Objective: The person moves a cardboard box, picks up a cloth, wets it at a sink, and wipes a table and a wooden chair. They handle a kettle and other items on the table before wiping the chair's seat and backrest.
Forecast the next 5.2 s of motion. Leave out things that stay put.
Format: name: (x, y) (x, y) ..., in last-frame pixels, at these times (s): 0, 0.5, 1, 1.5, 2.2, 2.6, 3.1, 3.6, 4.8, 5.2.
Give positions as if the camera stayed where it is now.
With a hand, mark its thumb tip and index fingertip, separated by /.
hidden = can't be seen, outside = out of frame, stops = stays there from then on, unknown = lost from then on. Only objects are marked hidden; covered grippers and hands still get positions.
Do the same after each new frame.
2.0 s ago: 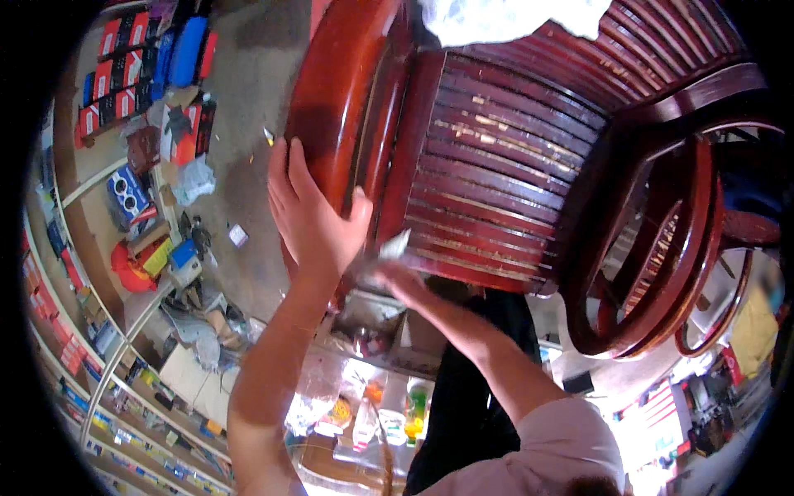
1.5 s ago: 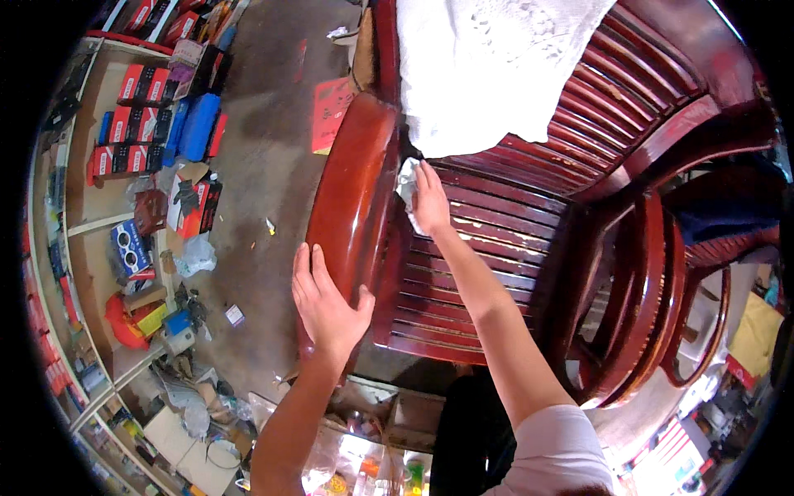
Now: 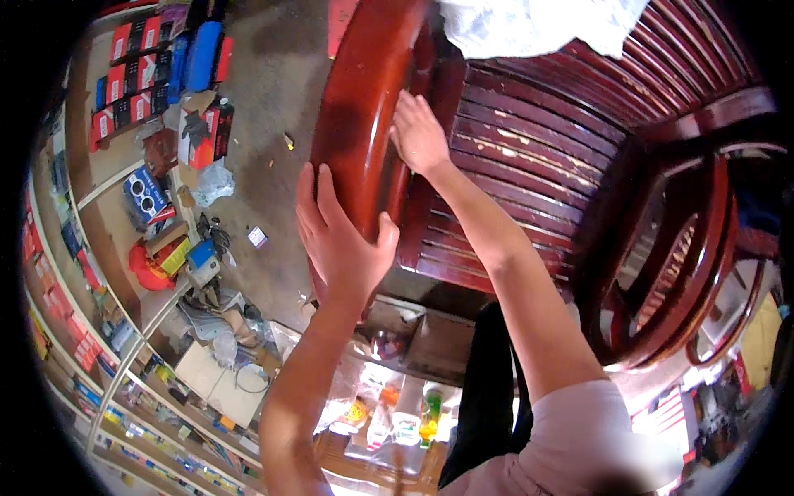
small crumpled white wipe: hidden (397, 116) (388, 267) (356, 59) (381, 0) (366, 76) (353, 280) (370, 256) (391, 211) (388, 214)
left hand: (377, 217)/(325, 166) (378, 208)/(326, 161) (377, 206)/(326, 162) (390, 209)/(339, 165) (401, 210)/(349, 163) (375, 208)/(303, 179) (369, 305)/(364, 289) (360, 271)/(374, 249) (381, 218)/(395, 211) (378, 222)/(395, 205)
right hand: (394, 130)/(391, 109) (406, 122)/(399, 113) (396, 253)/(387, 256) (349, 90)/(377, 33) (368, 30)/outside (378, 124)/(377, 55) (385, 316)/(360, 298) (323, 214)/(300, 174) (315, 181)/(335, 150) (313, 199)/(337, 160)

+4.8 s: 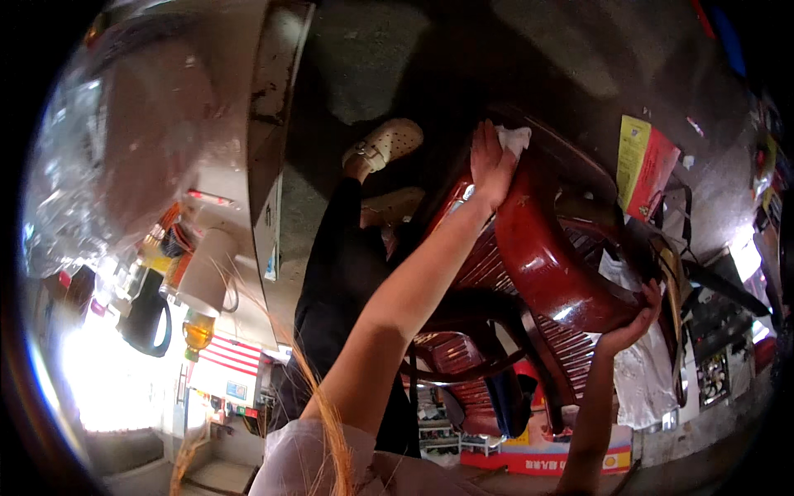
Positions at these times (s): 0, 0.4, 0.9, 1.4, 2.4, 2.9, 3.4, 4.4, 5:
small crumpled white wipe: (512, 140) (499, 123) (479, 219) (464, 346) (384, 311) (399, 246) (405, 269) (382, 338) (397, 307)
left hand: (516, 138)/(492, 121) (503, 121)/(502, 127) (476, 244)/(489, 217) (460, 377)/(475, 360) (454, 371)/(456, 367) (472, 378)/(474, 373) (469, 379)/(473, 375) (447, 358)/(452, 357) (447, 300)/(446, 288)
right hand: (651, 311)/(646, 285) (648, 311)/(643, 283) (640, 285)/(643, 273) (490, 358)/(491, 334) (376, 339)/(381, 321) (388, 271)/(395, 260) (399, 296)/(399, 279) (373, 361)/(385, 351) (405, 327)/(400, 317)

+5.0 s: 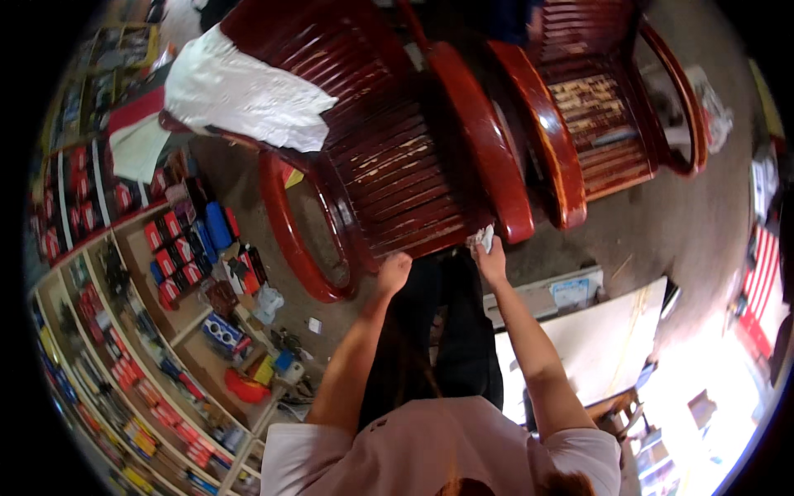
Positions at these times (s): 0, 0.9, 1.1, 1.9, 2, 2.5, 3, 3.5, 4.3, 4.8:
small crumpled white wipe: (481, 238) (442, 212) stops
large white lace cloth: (242, 97) (239, 85) (150, 122) hidden hidden (108, 331) (126, 288) (134, 265) (98, 210) (135, 122)
cream towel: (136, 149) (136, 149) (136, 149) (136, 149) (136, 149) (136, 149) (136, 149) (128, 147) (135, 119) (85, 103)
left hand: (409, 258)/(409, 258) (310, 254)/(318, 250) (297, 254)/(303, 251) (142, 332)/(129, 319) (128, 332)/(118, 322) (163, 327)/(162, 315) (146, 311)/(151, 309) (95, 289)/(93, 285) (58, 234)/(57, 229) unknown
right hand: (476, 242)/(483, 237) (248, 32)/(255, 31) (140, 17)/(142, 20) unknown

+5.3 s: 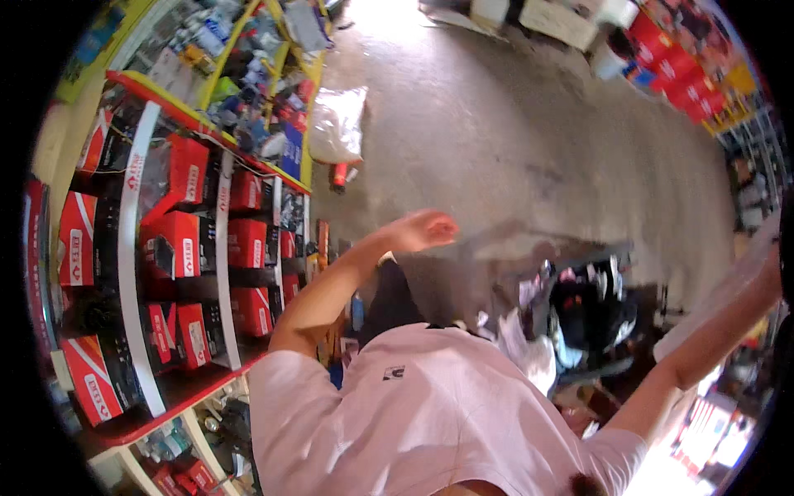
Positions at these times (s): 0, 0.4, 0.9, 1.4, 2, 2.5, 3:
cream towel: (732, 285) (527, 48) (352, 26) (288, 3) outside (292, 43) (292, 43)
left hand: (452, 239)/(454, 231) (298, 158)/(304, 157) (274, 52)/(277, 50) (270, 38)/(267, 43) (274, 31)/(278, 31) (298, 37)/(304, 39) (416, 208)/(415, 220)

